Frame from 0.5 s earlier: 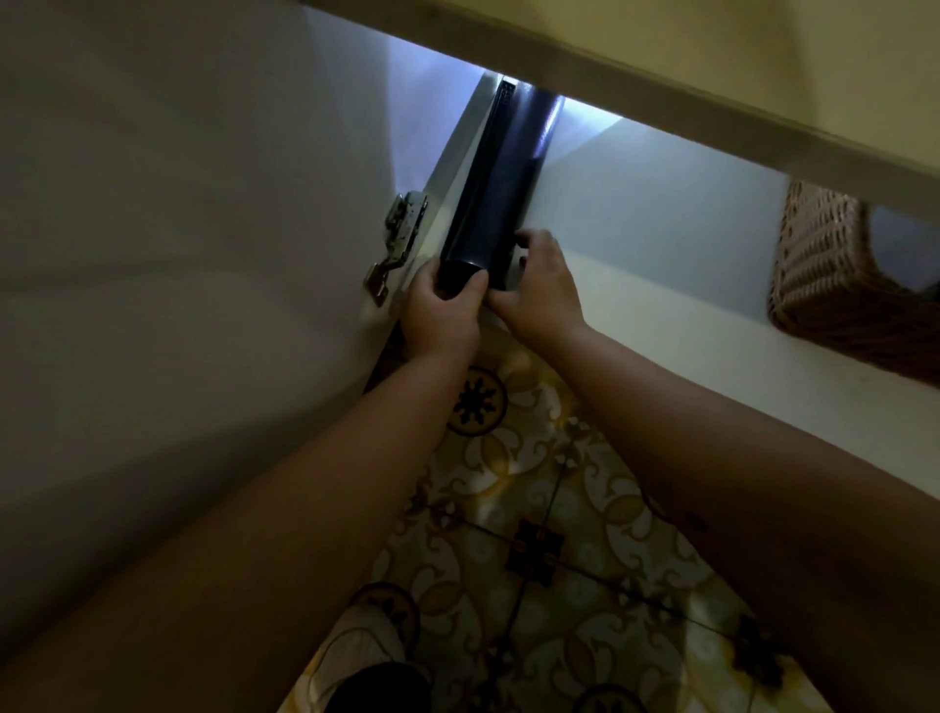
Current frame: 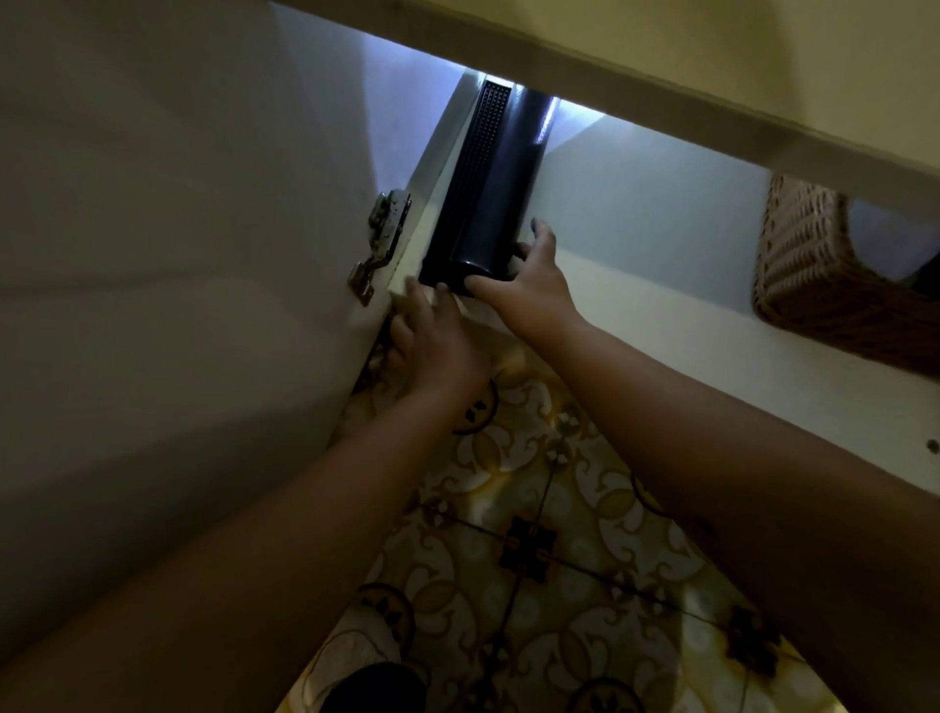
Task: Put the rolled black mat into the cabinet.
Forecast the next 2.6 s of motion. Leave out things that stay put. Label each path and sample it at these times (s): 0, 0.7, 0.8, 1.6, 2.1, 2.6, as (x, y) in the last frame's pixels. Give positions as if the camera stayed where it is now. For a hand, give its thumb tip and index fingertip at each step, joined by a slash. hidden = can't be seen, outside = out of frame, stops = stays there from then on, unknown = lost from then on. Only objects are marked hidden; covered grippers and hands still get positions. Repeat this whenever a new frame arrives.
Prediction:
rolled black mat: (491, 182) (493, 179) (494, 180) (489, 175) (484, 164) (482, 160)
left hand: (473, 344)/(441, 281) (478, 318)/(429, 243) (480, 317)/(439, 244) (453, 242)/(440, 253) (458, 249)/(441, 231) (467, 250)/(445, 253)
right hand: (464, 278)/(531, 217) (458, 261)/(538, 202) (459, 257)/(535, 204) (487, 266)/(501, 221) (465, 276)/(458, 214) (472, 264)/(480, 210)

